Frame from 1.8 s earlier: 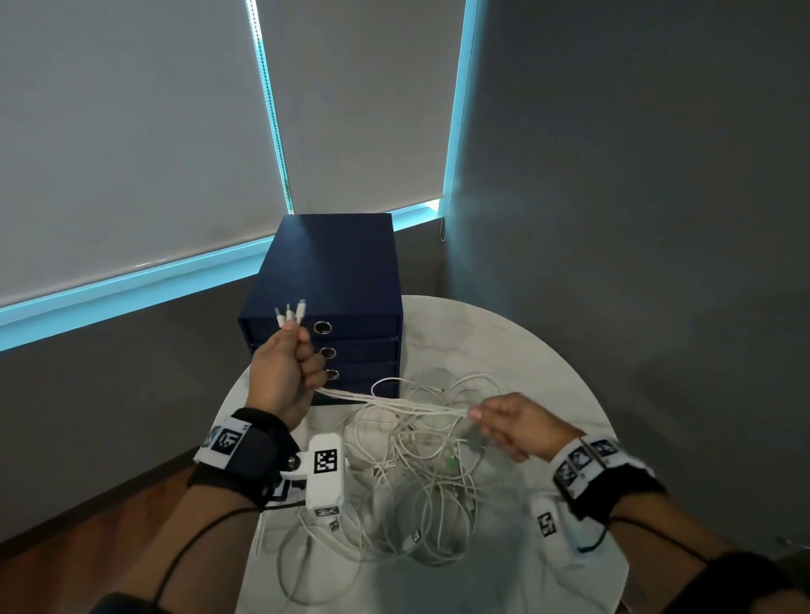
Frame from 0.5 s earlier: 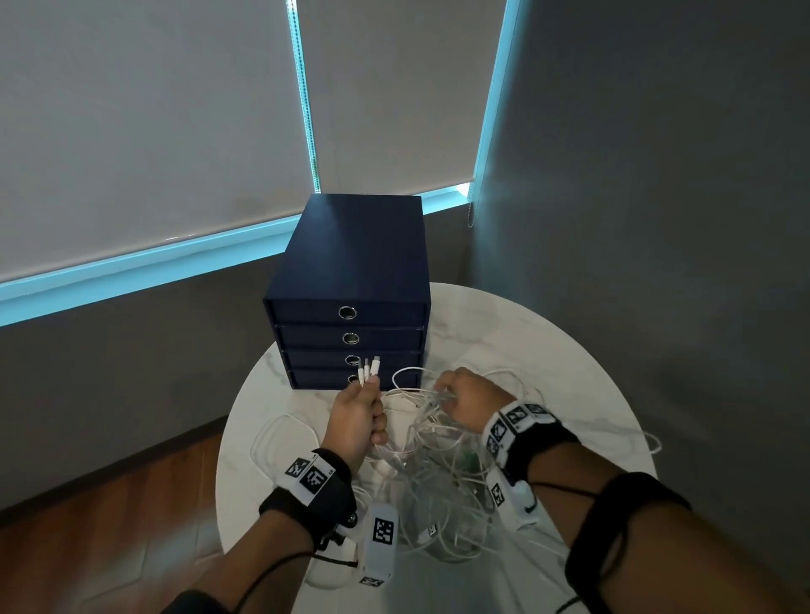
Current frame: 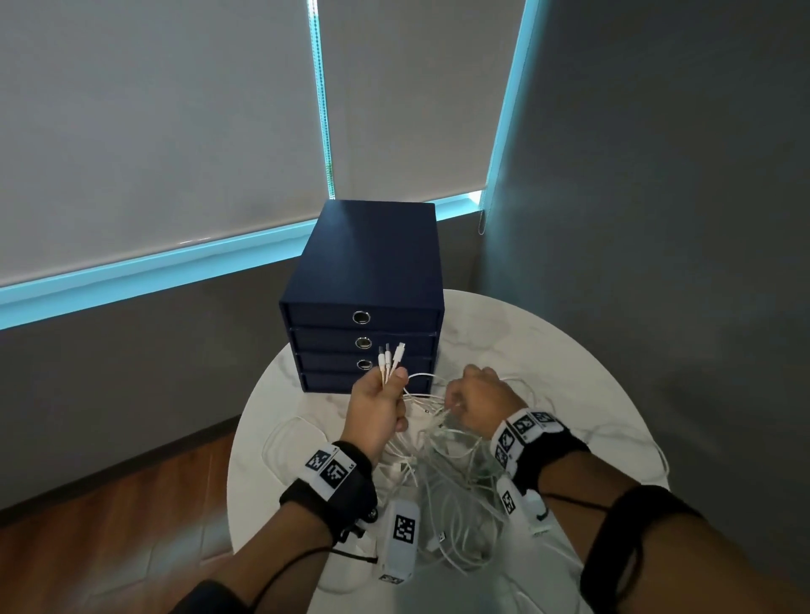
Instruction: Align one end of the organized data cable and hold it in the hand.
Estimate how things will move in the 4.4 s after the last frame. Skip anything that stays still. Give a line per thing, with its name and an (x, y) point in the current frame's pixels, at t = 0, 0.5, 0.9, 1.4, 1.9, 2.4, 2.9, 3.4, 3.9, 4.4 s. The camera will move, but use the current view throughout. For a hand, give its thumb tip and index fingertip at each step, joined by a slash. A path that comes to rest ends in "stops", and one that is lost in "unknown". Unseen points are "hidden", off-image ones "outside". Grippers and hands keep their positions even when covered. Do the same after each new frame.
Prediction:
bunch of white data cables: (424, 443) (469, 421) (470, 428) (439, 428) (460, 441) (450, 433) (453, 431) (461, 436) (469, 437) (467, 434)
left hand: (399, 370)/(401, 386) (458, 356)/(473, 362) (456, 348)/(472, 350) (388, 322)/(405, 322) (448, 383)/(458, 395) (421, 338)/(436, 346) (416, 358)/(433, 369) (448, 344)/(467, 358) (460, 347)/(479, 353) (446, 365)/(460, 377)
right hand: (456, 408)/(448, 412) (518, 265)/(521, 264) (548, 232)/(550, 230) (572, 372)/(575, 380) (585, 308)/(569, 325) (580, 327)/(575, 296) (621, 303)/(616, 270) (533, 339)/(516, 330) (526, 293)/(513, 285) (700, 187)/(701, 157)

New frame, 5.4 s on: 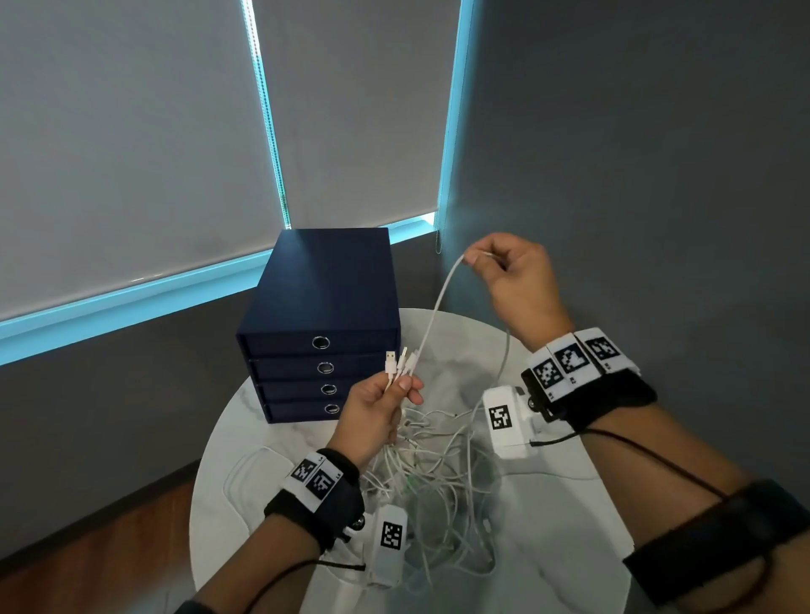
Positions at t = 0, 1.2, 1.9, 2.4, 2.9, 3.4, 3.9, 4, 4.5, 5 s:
bunch of white data cables: (415, 453) (421, 454) (422, 454) (424, 461) (428, 467) (429, 463) (402, 432) (404, 427) (402, 402) (426, 404)
left hand: (403, 379)/(418, 386) (394, 379)/(414, 392) (403, 382)/(418, 400) (426, 405)/(436, 421) (425, 407)/(432, 422) (435, 397)/(442, 421) (358, 354)/(367, 361) (339, 347)/(345, 350) (273, 319)/(276, 324) (334, 340)/(343, 349)
right hand: (471, 252)/(465, 261) (432, 357)/(428, 370) (431, 363)/(425, 353) (407, 373)/(399, 380) (407, 371)/(419, 390) (413, 363)/(431, 384) (397, 435)/(414, 449) (425, 438)/(444, 448) (595, 409)/(600, 427) (708, 201)/(723, 241)

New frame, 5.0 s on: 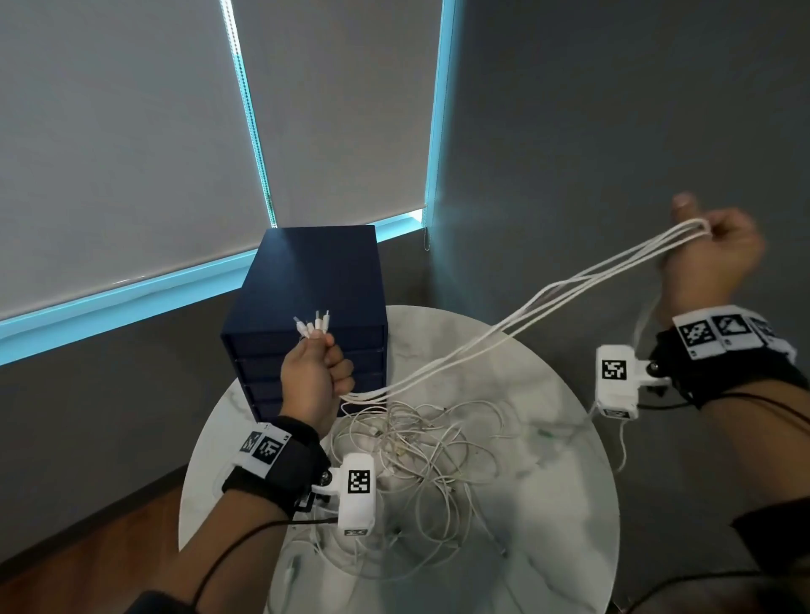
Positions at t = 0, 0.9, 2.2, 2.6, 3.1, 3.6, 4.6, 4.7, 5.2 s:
bunch of white data cables: (411, 399) (410, 452) (409, 458) (402, 457) (371, 459) (397, 438) (402, 446) (401, 450) (409, 458)
left hand: (319, 337)/(328, 346) (357, 363)/(370, 375) (352, 391)/(360, 401) (348, 413)/(357, 424) (341, 419)/(346, 429) (364, 390)/(369, 408) (357, 391)/(371, 408) (354, 395)/(368, 410) (381, 386)/(400, 406)
right hand: (681, 193)/(696, 231) (519, 466)/(524, 421) (561, 500)/(591, 490) (483, 423)/(482, 432) (389, 442)/(392, 445) (433, 351)/(426, 344) (415, 348)/(417, 353) (426, 327)/(428, 332) (430, 306)/(431, 314)

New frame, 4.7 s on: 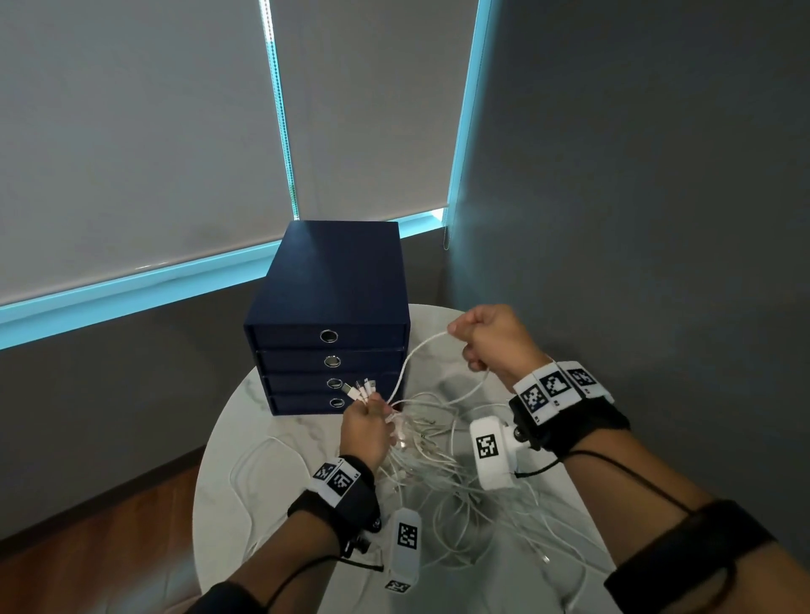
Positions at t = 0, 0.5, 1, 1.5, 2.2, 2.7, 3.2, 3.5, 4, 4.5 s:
bunch of white data cables: (420, 453) (429, 462) (425, 438) (421, 438) (430, 453) (432, 456) (440, 465) (442, 467) (420, 428) (419, 419)
left hand: (374, 393)/(388, 410) (403, 387)/(421, 408) (349, 376)/(361, 381) (340, 373)/(356, 383) (414, 376)/(425, 404) (418, 386)/(436, 403) (433, 407)/(441, 417) (443, 407)/(448, 413) (368, 340)/(380, 351) (299, 306)/(311, 315)
right hand: (452, 329)/(454, 334) (459, 308)/(460, 317) (484, 383)/(489, 385) (556, 418)/(568, 427) (417, 370)/(418, 403) (421, 369)/(418, 370) (402, 363)/(397, 374) (434, 373)/(425, 381) (424, 447)/(433, 465) (523, 487)/(539, 502)

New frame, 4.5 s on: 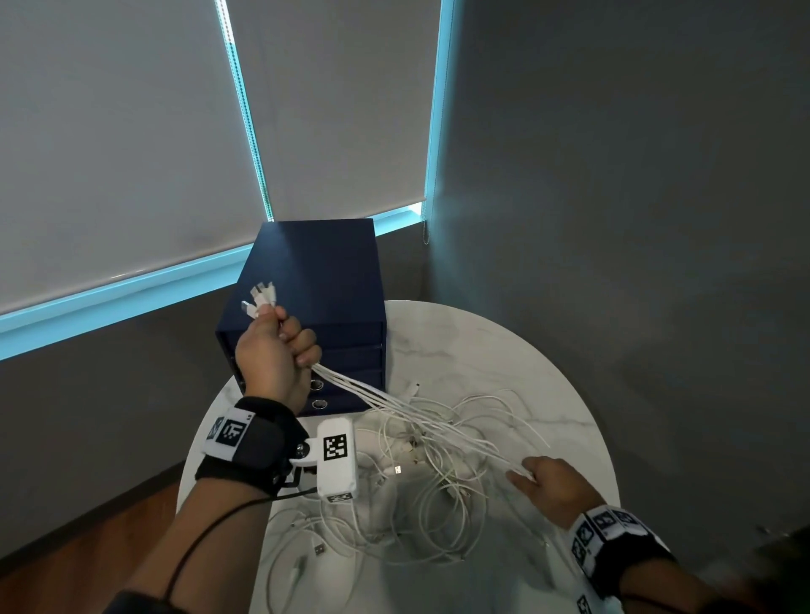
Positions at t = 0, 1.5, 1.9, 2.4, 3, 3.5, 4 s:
bunch of white data cables: (399, 415) (395, 443) (399, 448) (428, 453) (420, 462) (434, 456) (399, 411)
left hand: (269, 309)/(280, 317) (315, 335)/(326, 345) (366, 376)/(377, 388) (419, 382)/(423, 403) (392, 401)/(397, 420) (394, 343)/(405, 361) (306, 301)/(316, 311)
right hand: (506, 475)/(523, 489) (494, 445)/(510, 429) (419, 382)/(412, 395) (439, 380)/(418, 381) (534, 336)/(530, 332) (567, 355)/(565, 359) (434, 426)/(450, 449)

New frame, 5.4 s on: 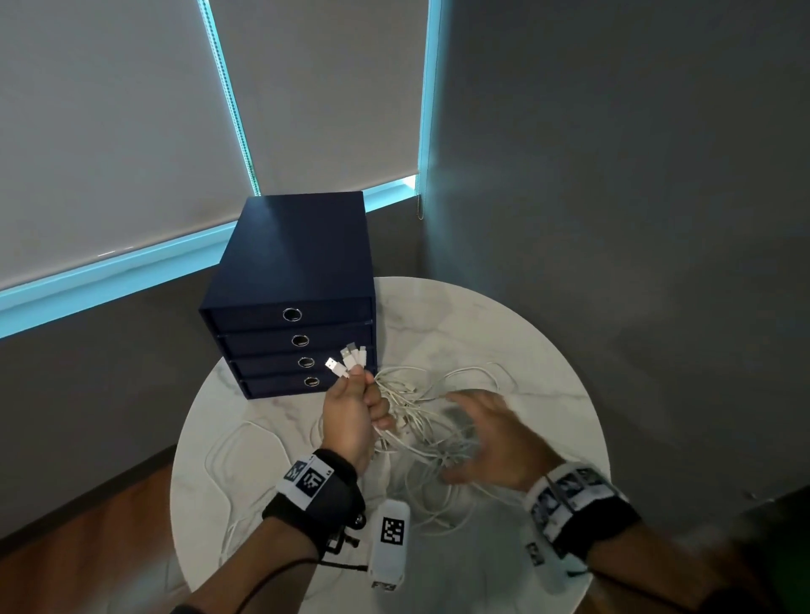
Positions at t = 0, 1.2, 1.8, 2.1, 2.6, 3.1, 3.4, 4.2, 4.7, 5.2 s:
bunch of white data cables: (408, 437) (368, 468) (332, 480) (328, 485) (333, 487) (346, 471) (366, 457) (380, 446) (388, 453) (382, 454)
left hand: (358, 370)/(371, 384) (295, 455)/(295, 475) (297, 446)/(293, 465) (292, 435)/(294, 451) (289, 435)/(296, 452) (302, 420)/(305, 426) (327, 392)/(339, 398) (353, 389)/(367, 401) (321, 371)/(324, 403) (365, 371)/(355, 392)
right hand: (441, 485)/(445, 400) (465, 555)/(494, 531) (331, 441)/(334, 450) (324, 431)/(310, 431) (330, 427)/(326, 429) (325, 362)/(327, 362) (342, 366)/(342, 376) (384, 455)/(383, 461) (457, 432)/(450, 434) (400, 405)/(387, 405)

